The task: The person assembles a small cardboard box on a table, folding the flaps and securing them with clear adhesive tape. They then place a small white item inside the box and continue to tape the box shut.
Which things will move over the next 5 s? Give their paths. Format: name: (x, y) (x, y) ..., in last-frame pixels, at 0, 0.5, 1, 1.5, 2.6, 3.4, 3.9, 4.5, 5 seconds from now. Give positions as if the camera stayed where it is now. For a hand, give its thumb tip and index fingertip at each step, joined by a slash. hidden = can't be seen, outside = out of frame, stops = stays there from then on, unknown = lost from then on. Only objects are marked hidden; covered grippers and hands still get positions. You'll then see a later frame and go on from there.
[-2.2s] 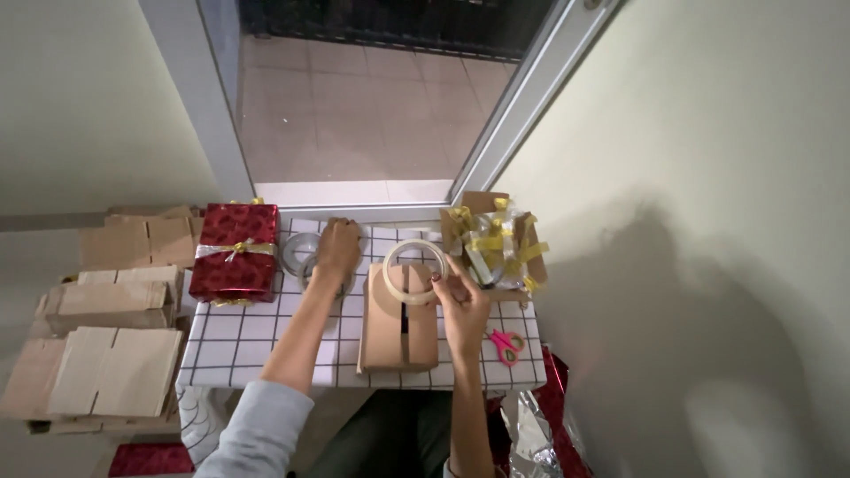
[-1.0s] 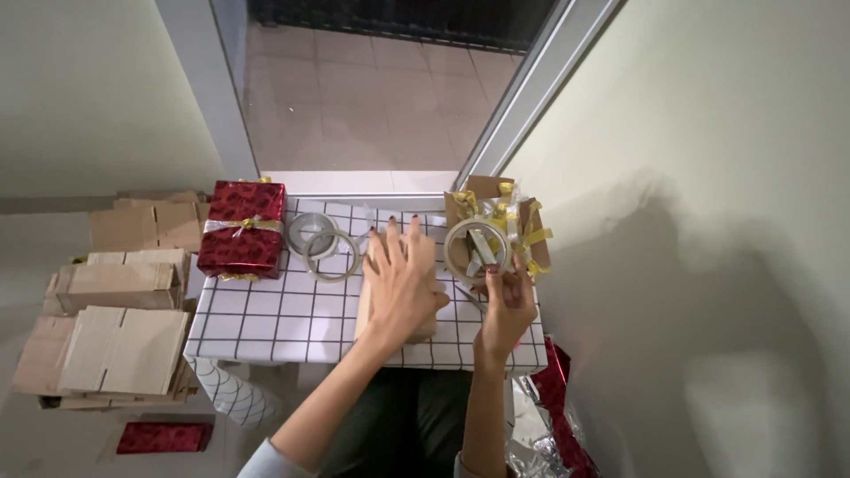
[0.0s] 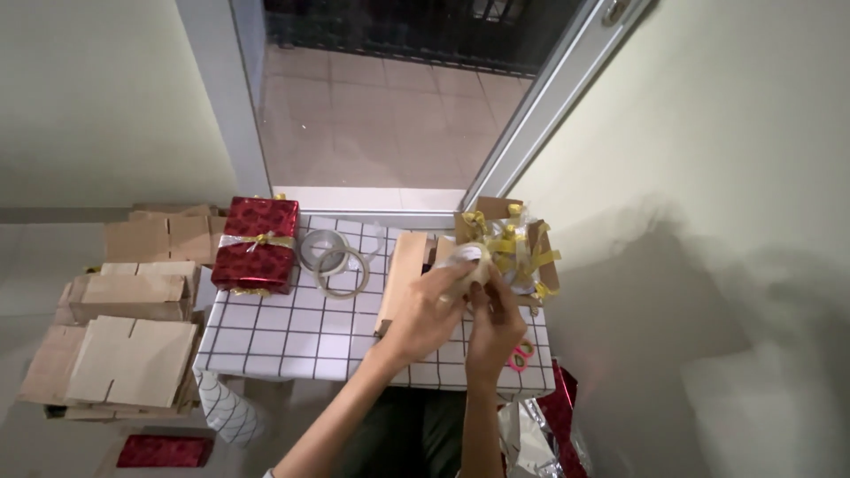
wide roll of clear tape: (467, 270) (475, 270) (478, 270) (476, 271) (479, 275) (472, 296) (472, 299) (477, 305) (479, 307)
left hand: (463, 301)/(479, 269) (462, 300)/(469, 264) (471, 302)/(479, 274) (475, 304)/(483, 286) (486, 307)/(491, 278) (493, 329)/(489, 268) (492, 327)/(485, 269) (491, 340)/(487, 277) (498, 342)/(492, 279)
right hand: (477, 286)/(494, 268) (468, 295)/(482, 274) (479, 293)/(492, 280) (497, 285)/(496, 284) (490, 285)/(490, 286) (499, 280)/(495, 283) (504, 279)/(503, 280) (507, 272)/(507, 274) (514, 271)/(510, 275)

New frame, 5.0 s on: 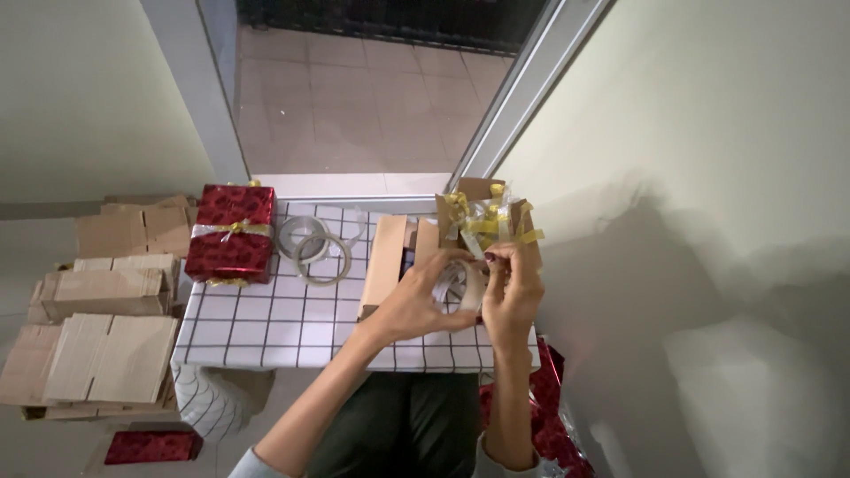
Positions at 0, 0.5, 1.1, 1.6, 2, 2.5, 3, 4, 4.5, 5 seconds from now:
wide roll of clear tape: (460, 289) (461, 298) (454, 295) (451, 294) (454, 296) (453, 294) (453, 291) (456, 280) (490, 283) (465, 290)
left hand: (479, 323)/(472, 260) (483, 327)/(483, 272) (475, 320)/(475, 274) (477, 320)/(475, 276) (472, 329)/(473, 277) (476, 323)/(472, 274) (473, 326)/(471, 274) (463, 279)/(455, 237) (417, 287)/(420, 241) (421, 282)/(391, 238)
right hand: (493, 252)/(490, 256) (499, 254)/(495, 256) (493, 244)/(492, 249) (488, 239)/(488, 246) (492, 236)/(493, 242) (494, 235)/(495, 238) (494, 232)/(495, 234) (425, 309)/(490, 251) (481, 294)/(513, 261) (469, 293)/(493, 276)

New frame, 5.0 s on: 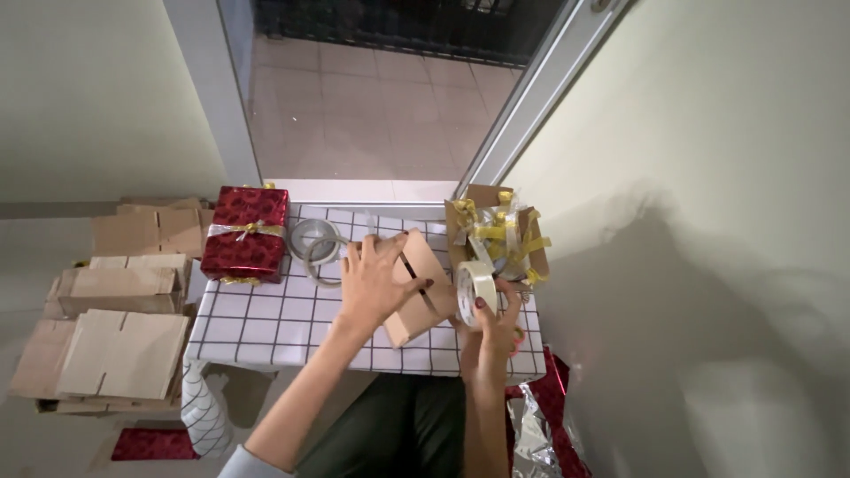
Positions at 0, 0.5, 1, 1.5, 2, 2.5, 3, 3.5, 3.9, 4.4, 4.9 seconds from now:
wide roll of clear tape: (475, 293) (492, 268) (463, 269) (468, 266) (463, 278) (453, 281) (449, 284) (458, 279) (466, 287) (470, 286) (494, 287)
small brown cardboard box: (410, 288) (429, 292) stops
left hand: (432, 285)/(404, 242) (420, 278)/(395, 239) (422, 279)/(427, 251) (427, 264)/(437, 250) (449, 246)/(451, 243) (437, 247)/(438, 241) (433, 254)/(435, 250) (435, 254)/(438, 243) (443, 272)/(443, 252) (436, 266)/(446, 257) (419, 250)/(422, 232)
right hand: (480, 295)/(503, 280) (489, 273)/(512, 254) (459, 277)/(486, 253) (471, 281)/(491, 247) (468, 313)/(481, 244) (454, 314)/(471, 248) (447, 327)/(474, 244) (462, 317)/(485, 245) (481, 313)/(494, 242) (487, 313)/(494, 244) (518, 300)/(517, 253)

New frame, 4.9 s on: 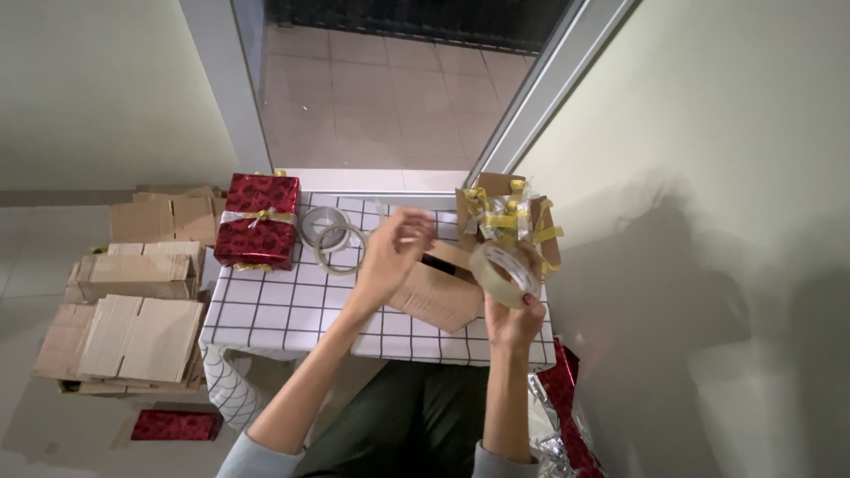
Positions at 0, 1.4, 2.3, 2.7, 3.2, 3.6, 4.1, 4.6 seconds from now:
wide roll of clear tape: (503, 276) (471, 261) (472, 257) (453, 270) stops
left hand: (427, 237)/(431, 219) (424, 231)/(430, 233) (424, 240)/(427, 235) (415, 242)/(412, 241) (417, 246)/(416, 239) (444, 262)/(435, 242) (443, 273)/(446, 241) (443, 293)/(450, 266)
right hand: (527, 289)/(527, 242) (456, 277)/(488, 256) (491, 266)/(491, 255) (433, 293)/(468, 266) (439, 295)/(465, 260) (474, 303)/(495, 276) (530, 323)/(551, 308) (537, 315)/(539, 314)

